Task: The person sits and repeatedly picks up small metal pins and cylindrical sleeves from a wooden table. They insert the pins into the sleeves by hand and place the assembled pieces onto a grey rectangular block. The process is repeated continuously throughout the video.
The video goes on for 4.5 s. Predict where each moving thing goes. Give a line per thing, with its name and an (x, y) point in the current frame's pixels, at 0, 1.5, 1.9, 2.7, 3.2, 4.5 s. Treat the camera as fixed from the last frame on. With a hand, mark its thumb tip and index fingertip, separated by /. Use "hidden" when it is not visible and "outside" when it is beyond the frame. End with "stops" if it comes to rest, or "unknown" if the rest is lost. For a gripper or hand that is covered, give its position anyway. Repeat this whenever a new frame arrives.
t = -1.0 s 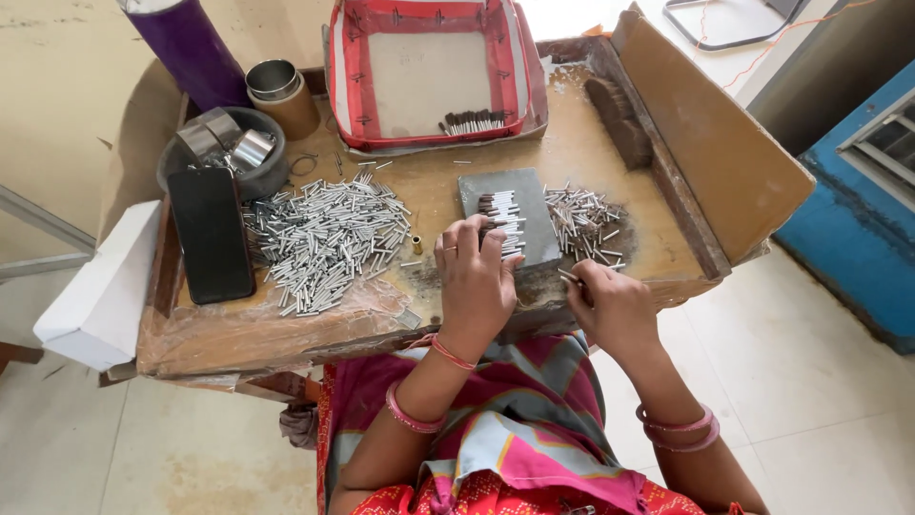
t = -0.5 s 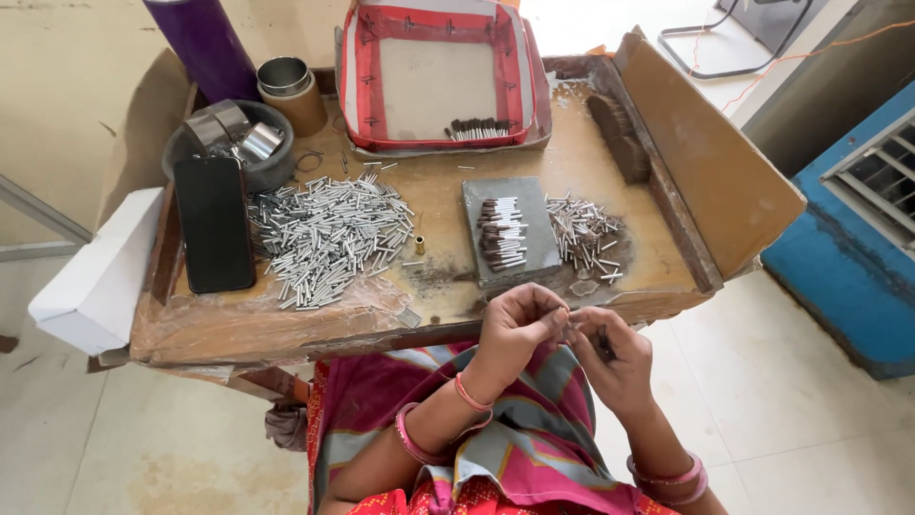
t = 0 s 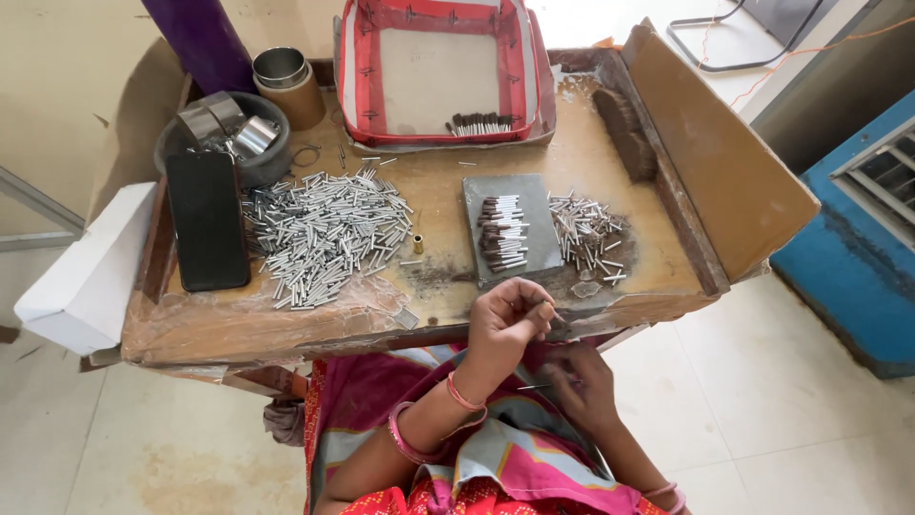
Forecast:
thin dark-handled metal tool: (550, 385) (564, 357) (593, 362) (589, 377) (599, 386) (630, 289)
small metal sleeve with brown bristles: (556, 315) (546, 336) (569, 347) (569, 352) (572, 360) hidden
left hand: (551, 307)/(547, 307) (543, 330)/(541, 324) (557, 351)/(559, 346) (563, 360)/(562, 356) (569, 364)/(561, 358) (500, 262)/(497, 239)
right hand: (551, 367)/(553, 354) (567, 368)/(555, 344) (568, 361)/(566, 351) (571, 373)/(571, 370) (575, 377)/(577, 373) (627, 293)/(627, 277)

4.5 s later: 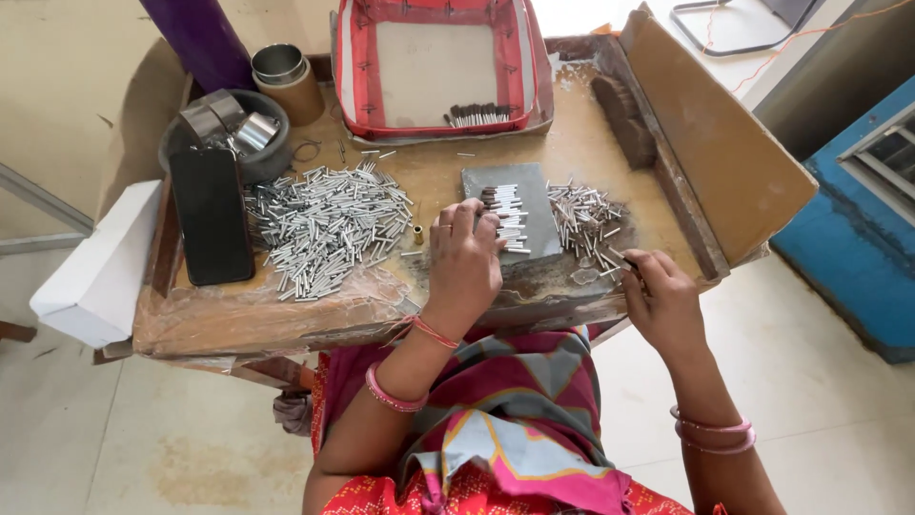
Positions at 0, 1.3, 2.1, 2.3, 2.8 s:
thin dark-handled metal tool: (631, 266) (601, 319) (596, 321) (597, 325) (615, 344)
left hand: (500, 241)/(497, 218) (570, 342)/(573, 325) (570, 328)/(577, 317) (571, 331)/(576, 321) (560, 321)/(559, 320)
right hand: (627, 270)/(627, 254) (581, 328)/(581, 316) (580, 326)/(571, 324) (585, 329)/(577, 331) (588, 337)/(588, 331)

